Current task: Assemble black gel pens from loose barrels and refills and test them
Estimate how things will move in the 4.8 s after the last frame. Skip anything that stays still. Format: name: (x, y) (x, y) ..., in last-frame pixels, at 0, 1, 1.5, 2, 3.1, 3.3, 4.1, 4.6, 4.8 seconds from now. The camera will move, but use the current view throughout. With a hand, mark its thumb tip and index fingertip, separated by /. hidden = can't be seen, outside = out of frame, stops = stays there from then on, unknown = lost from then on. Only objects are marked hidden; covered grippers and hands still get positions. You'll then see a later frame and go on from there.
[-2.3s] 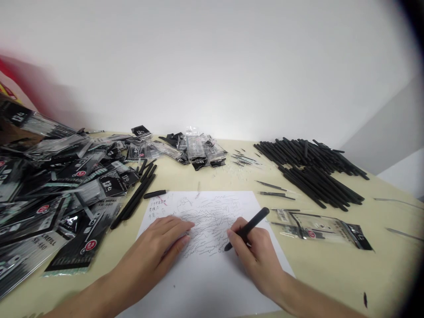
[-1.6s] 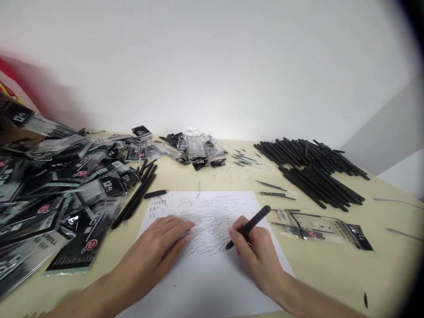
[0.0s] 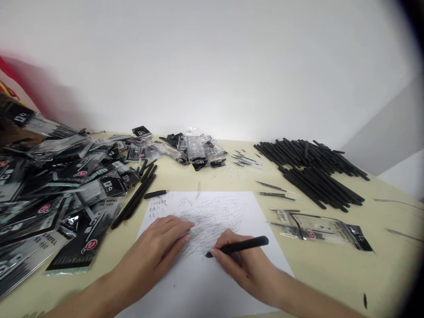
black gel pen: (238, 246) (251, 241) (241, 228) (240, 228) (223, 238) (222, 248) (221, 241) (315, 175) (331, 180)
black pen cap: (155, 193) (156, 195) (174, 206) (185, 222) (192, 234) (192, 240) (193, 237) hidden hidden
left hand: (185, 240)/(196, 228) (157, 199)/(160, 190) (165, 210)/(175, 198) (175, 225)/(189, 214) (179, 237)/(188, 227) (177, 239)/(189, 231) (181, 241)/(193, 231) (149, 198)/(150, 186) (139, 195)/(139, 189)
right hand: (216, 254)/(217, 260) (225, 241)/(227, 241) (238, 223)/(237, 227) (234, 223)/(235, 228) (228, 233)/(230, 268) (228, 246)/(227, 274) (231, 244)/(224, 255) (315, 173)/(309, 168) (328, 182)/(327, 181)

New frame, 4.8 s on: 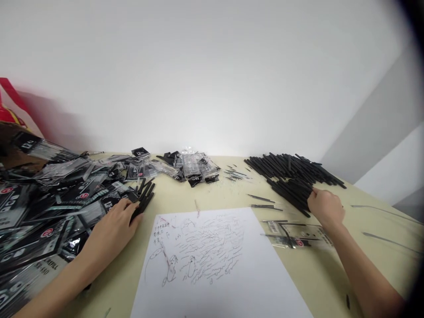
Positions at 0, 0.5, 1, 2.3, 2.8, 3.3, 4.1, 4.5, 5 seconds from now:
black gel pen: (311, 191) (320, 193) hidden hidden hidden hidden hidden hidden hidden
black pen barrel: (146, 202) (146, 206) (175, 206) (227, 222) (221, 229) (210, 245) (213, 242) (215, 239) (213, 236)
black pen tip section: hidden hidden hidden (205, 224) (198, 232) (189, 251) (189, 245) (189, 245) (187, 242)
left hand: (139, 213)/(139, 208) (141, 217)/(135, 221) (159, 220)/(158, 217) (166, 226)/(164, 224) (171, 230)/(176, 220) (181, 256)/(189, 249) (180, 246)/(186, 244) stops
right hand: (309, 192)/(309, 191) (312, 201)/(310, 196) (257, 196)/(252, 186) (232, 227)/(226, 224) (228, 232)/(222, 230) (217, 246)/(214, 255) (221, 238)/(228, 263) (220, 245)/(221, 243) (222, 233)/(221, 247)

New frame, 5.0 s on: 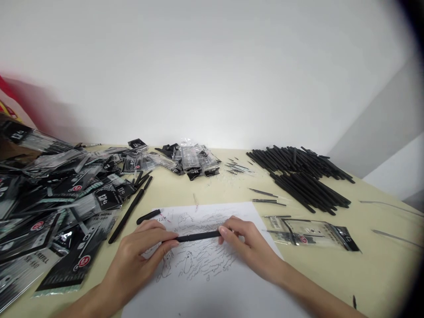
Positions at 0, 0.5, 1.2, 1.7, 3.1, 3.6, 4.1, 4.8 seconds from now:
left hand: (174, 242)/(178, 239) (175, 242)/(179, 238) (175, 240)/(178, 242) (173, 239)/(176, 240) (175, 237)/(173, 252) (173, 234)/(169, 255) (174, 235)/(168, 255) (177, 240)/(177, 237)
right hand: (220, 230)/(219, 244) (219, 235)/(216, 231) (224, 236)/(223, 239) (221, 231)/(221, 239) (223, 233)/(218, 232) (221, 237)/(218, 235) (224, 237)/(221, 245) (221, 236)/(217, 232)

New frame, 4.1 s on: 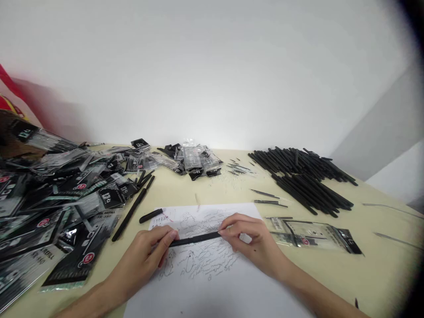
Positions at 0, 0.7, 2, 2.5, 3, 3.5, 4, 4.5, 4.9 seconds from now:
black pen barrel: (211, 236) (213, 231) (213, 235) (213, 236) (213, 236) (214, 235) (216, 227) (248, 203) (280, 195)
black pen tip section: (180, 242) (180, 235) (183, 236) (183, 237) (184, 237) (182, 239) (182, 233) (178, 235) (178, 236)
left hand: (177, 234)/(171, 254) (179, 239)/(180, 236) (179, 236)/(178, 246) (179, 236)/(178, 246) (179, 236)/(178, 246) (177, 234)/(169, 259) (176, 233)/(175, 244) (176, 236)/(177, 236) (175, 237)/(177, 236)
right hand: (226, 237)/(223, 245) (223, 236)/(218, 232) (221, 239)/(217, 241) (220, 239)/(216, 241) (220, 238)/(216, 241) (224, 237)/(220, 235) (225, 232)/(221, 230) (254, 198)/(253, 204) (279, 195)/(273, 195)

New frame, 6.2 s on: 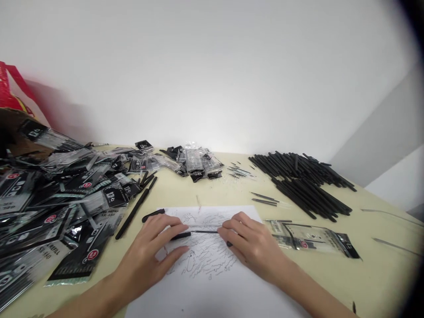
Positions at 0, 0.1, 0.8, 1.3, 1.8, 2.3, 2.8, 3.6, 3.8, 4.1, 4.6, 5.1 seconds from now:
black pen barrel: (230, 243) (229, 248) (230, 263) (261, 221) (246, 208) (226, 226) (222, 242) (228, 226) (229, 224) (229, 223) (228, 226) (226, 229)
black pen tip section: (180, 235) (180, 235) (180, 235) (180, 235) (180, 235) (180, 235) (180, 235) (179, 229) (176, 223) (177, 224) (178, 228) (180, 230)
thin pen refill: (207, 231) (206, 234) (202, 245) (192, 231) (186, 218) (195, 227) (196, 241) (205, 225) (205, 223) (205, 222) (202, 225) (202, 228)
left hand: (181, 243)/(188, 229) (183, 244)/(190, 233) (184, 247)/(192, 248) (177, 235)/(182, 235) (175, 226)/(175, 228) (177, 232)/(180, 233) (184, 242)/(187, 247) (177, 233)/(180, 229) (172, 228)/(175, 222) (174, 229)/(177, 223) (175, 232)/(179, 227) (177, 234)/(181, 230)
right hand: (230, 235)/(220, 236) (228, 239)/(218, 240) (229, 247)/(215, 249) (268, 201)/(247, 205) (259, 198)/(248, 207) (233, 222)/(224, 226) (220, 246)/(212, 246) (228, 228)/(221, 227) (229, 226)/(223, 225) (230, 226)/(223, 225) (228, 228)/(221, 228) (228, 232)/(220, 229)

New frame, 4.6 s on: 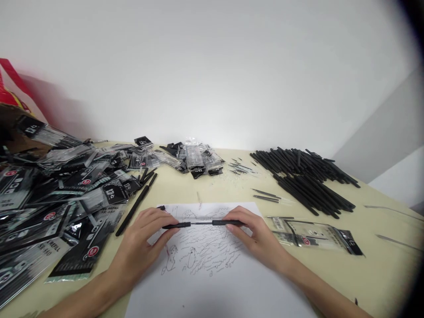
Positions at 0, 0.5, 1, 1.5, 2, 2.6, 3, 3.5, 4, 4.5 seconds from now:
black pen barrel: (229, 223) (227, 226) (223, 233) (217, 239) stops
black pen tip section: (178, 225) (180, 228) (187, 236) (190, 238) stops
thin pen refill: (203, 223) (202, 226) (202, 234) hidden hidden hidden hidden hidden hidden hidden
left hand: (175, 229)/(179, 224) (177, 231)/(181, 227) (181, 239)/(187, 235) (183, 242)/(189, 237) stops
right hand: (229, 225)/(222, 225) (229, 229)/(220, 226) (225, 237)/(215, 233) (222, 245)/(212, 238) stops

